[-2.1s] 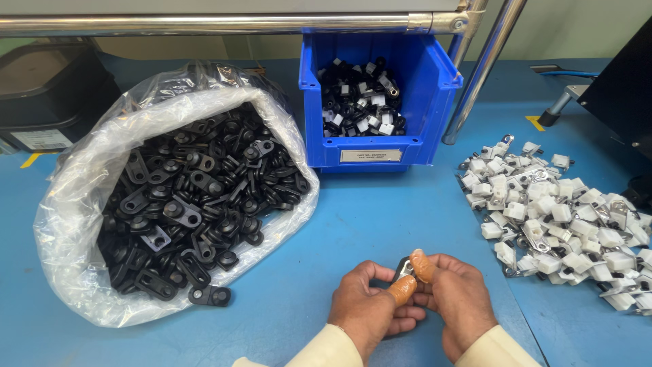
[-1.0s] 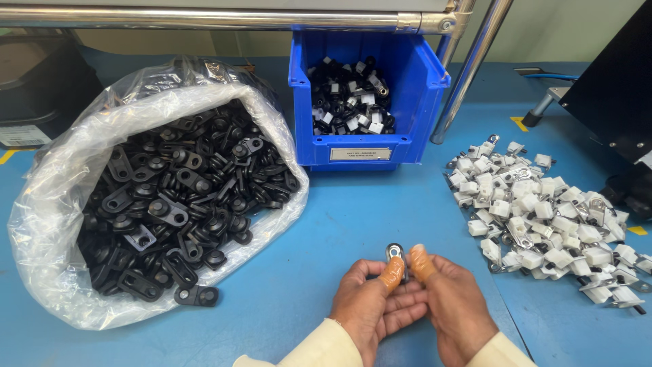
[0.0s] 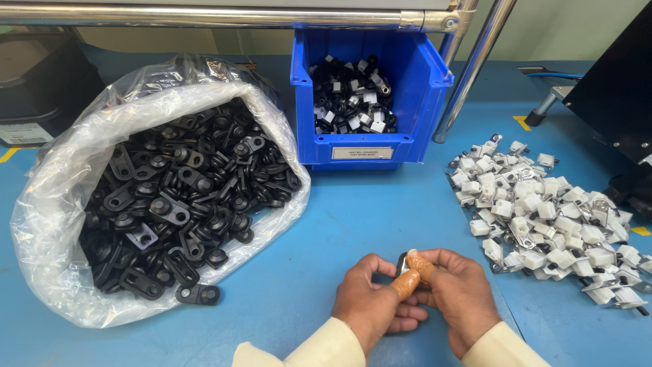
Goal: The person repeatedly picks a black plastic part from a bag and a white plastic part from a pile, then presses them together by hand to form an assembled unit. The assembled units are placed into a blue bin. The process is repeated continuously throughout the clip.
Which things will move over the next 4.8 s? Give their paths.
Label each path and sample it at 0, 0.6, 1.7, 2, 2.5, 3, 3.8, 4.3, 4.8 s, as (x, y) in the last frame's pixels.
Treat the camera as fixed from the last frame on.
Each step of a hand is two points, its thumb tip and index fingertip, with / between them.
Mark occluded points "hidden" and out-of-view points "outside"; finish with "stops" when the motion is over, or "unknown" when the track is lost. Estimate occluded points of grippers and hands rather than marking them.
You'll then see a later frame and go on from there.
black and white assembled unit: (405, 266) (393, 262) (403, 270) (383, 100) hidden hidden hidden hidden hidden
white plastic part with metal tab: hidden hidden hidden hidden hidden (482, 230) (440, 261) (429, 245) (443, 258)
black plastic link part: hidden hidden hidden hidden hidden hidden (248, 151) (356, 262) (350, 266)
left hand: (409, 274)/(399, 275) (389, 258)/(391, 271) (398, 281)/(397, 270) (368, 296)/(359, 278) (355, 307)/(355, 299) (316, 266)/(319, 256) (254, 160)/(248, 139) (336, 258)/(358, 244) (349, 252)/(339, 239)
right hand: (414, 254)/(409, 263) (431, 265)/(418, 262) (418, 260)/(407, 264) (420, 136)/(429, 120) (481, 246)/(500, 219) (477, 243)/(477, 225) (420, 266)/(438, 257) (430, 252)/(438, 225) (433, 265)/(441, 249)

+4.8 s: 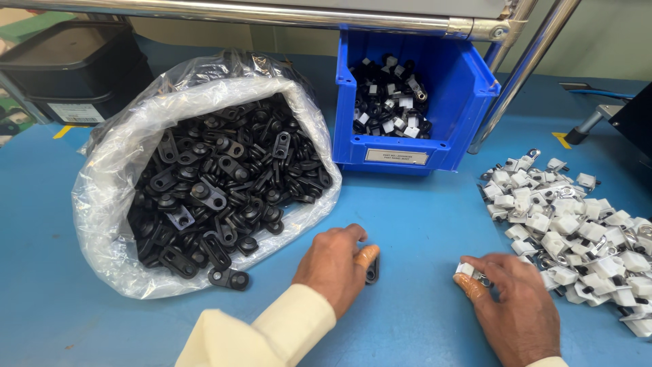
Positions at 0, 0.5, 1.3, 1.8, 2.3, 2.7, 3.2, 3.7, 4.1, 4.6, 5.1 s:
white plastic part with metal tab: (466, 270) (459, 265) (424, 266) (417, 276) (417, 262) (416, 260) (416, 260) (416, 262) (416, 263) (420, 272) (420, 272)
black plastic link part: (371, 268) (387, 275) (410, 275) (408, 278) (410, 269) (409, 269) (407, 268) (416, 284) (415, 282) stops
left hand: (371, 254)/(362, 240) (384, 263)/(369, 266) (412, 275)/(402, 282) (400, 264)/(400, 278) (412, 277)/(400, 281) (405, 277)/(400, 279) (402, 271)/(398, 275) (410, 266)/(405, 279) (411, 277)/(404, 283) (418, 277)/(406, 286) (420, 272)/(410, 281)
right hand: (454, 276)/(464, 261) (450, 273)/(465, 256) (421, 275)/(429, 252) (415, 286)/(414, 261) (419, 272)/(417, 254) (423, 268)/(412, 255) (419, 264)/(410, 256) (418, 265)/(410, 251) (417, 264)/(412, 254) (418, 257)/(420, 265) (416, 255)/(418, 263)

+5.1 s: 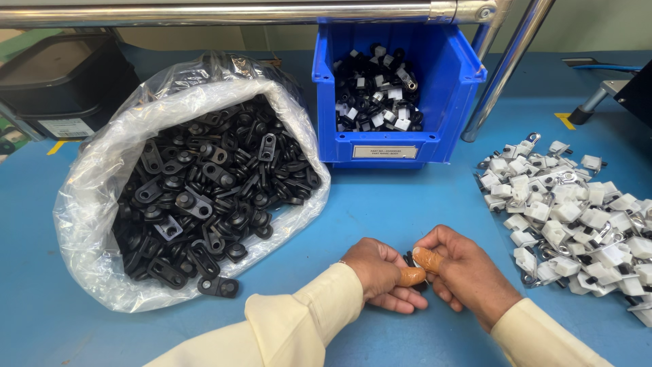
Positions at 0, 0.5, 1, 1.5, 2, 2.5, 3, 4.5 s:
white plastic part with metal tab: (421, 266) (412, 263) (409, 260) (420, 257) (418, 264) (415, 253) (408, 252) (407, 261)
black plastic link part: (416, 273) (411, 272) (404, 268) (415, 266) (415, 272) (412, 262) (411, 259) (407, 269)
left hand: (420, 267)/(411, 276) (417, 266)/(415, 281) (410, 276)/(410, 280) (423, 275)/(415, 253) (419, 282)/(412, 255) (414, 272)/(407, 248) (414, 268)/(401, 248) (408, 279)/(399, 259)
right hand: (416, 250)/(419, 257) (414, 250)/(419, 253) (438, 245)/(430, 267) (443, 260)/(438, 279) (447, 279)/(434, 270) (431, 260)/(422, 272) (431, 267)/(419, 273) (425, 276)/(424, 259)

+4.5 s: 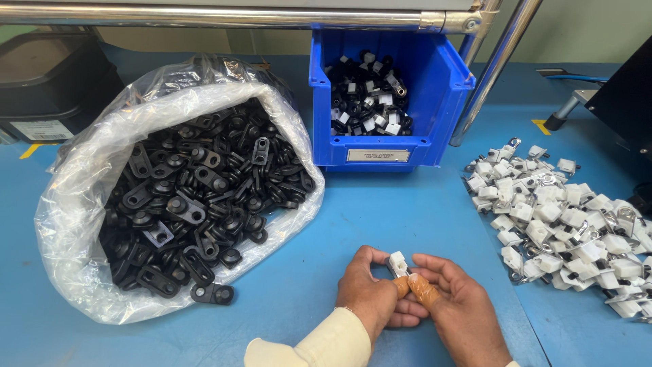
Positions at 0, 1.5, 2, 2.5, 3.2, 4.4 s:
white plastic part with metal tab: (398, 263) (423, 275) (423, 275) (419, 267) (399, 253) (380, 260)
black plastic link part: (398, 271) (420, 276) (420, 276) (418, 267) (407, 255) (391, 254)
left hand: (401, 281)/(391, 261) (420, 275)/(412, 279) (418, 279)/(408, 279) (423, 273)/(411, 275) (405, 262)/(399, 264) (393, 252)/(382, 261)
right hand: (416, 277)/(414, 261) (440, 257)/(428, 270) (451, 246)/(437, 265) (437, 257)/(427, 265) (432, 247)/(419, 257) (408, 273)/(405, 234)

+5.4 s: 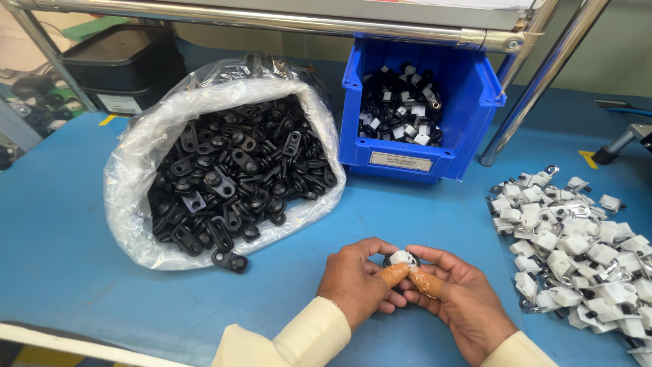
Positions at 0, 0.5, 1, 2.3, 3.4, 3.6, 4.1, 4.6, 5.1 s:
white plastic part with metal tab: (401, 259) (396, 282) (370, 107) stops
black plastic link part: (393, 262) (388, 285) hidden hidden hidden hidden hidden hidden hidden
black plastic link part: (291, 144) (291, 144) (291, 144) (294, 145) (411, 294) (424, 297) (428, 294) (428, 293) (419, 282)
white plastic part with metal tab: (526, 285) (526, 285) hidden (457, 261) (452, 268) (455, 269) (443, 280) (440, 280) (431, 280)
left hand: (404, 269)/(398, 253) (400, 300)/(394, 284) (350, 281)/(348, 276) (288, 149)/(283, 147) (406, 288)/(410, 275) (420, 292)/(416, 270) (420, 287)/(403, 280) (423, 288)/(406, 288) (410, 286)/(405, 292)
right hand: (417, 268)/(410, 255) (410, 279)/(399, 274) (455, 230)/(454, 217) (450, 271)/(465, 249) (444, 274)/(456, 260) (451, 283)/(454, 267) (437, 289)/(445, 276) (433, 292)/(442, 273) (423, 290)/(434, 271)

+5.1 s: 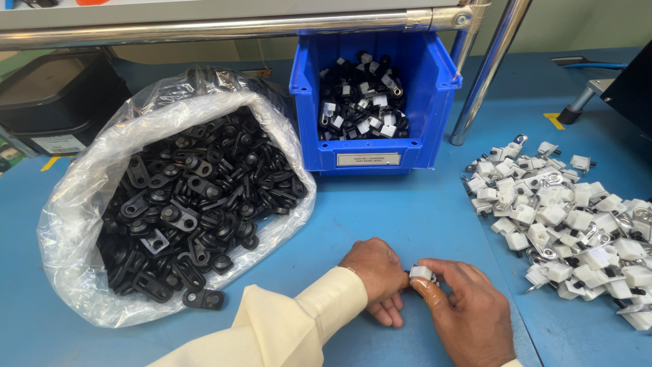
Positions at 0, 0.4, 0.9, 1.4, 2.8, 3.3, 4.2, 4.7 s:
black plastic link part: (410, 278) (407, 283) (409, 273) (417, 282) (408, 272) (413, 279) (395, 274) (399, 275)
white plastic part with metal tab: (421, 274) (415, 282) (419, 266) (418, 262) (418, 261) (418, 270) (395, 263) (400, 265)
left hand: (403, 281)/(399, 288) (398, 271)/(398, 283) (411, 292)/(400, 290) (417, 277)/(405, 289) (414, 275)/(406, 283) (414, 269)/(416, 286) (407, 280)/(397, 258) (410, 280)/(399, 257)
right hand: (417, 282)/(424, 260) (410, 286)/(416, 269) (420, 273)/(416, 257) (420, 265)/(411, 257) (418, 251)/(419, 264) (417, 257)/(416, 264) (410, 257)/(410, 278) (427, 272)/(412, 268)

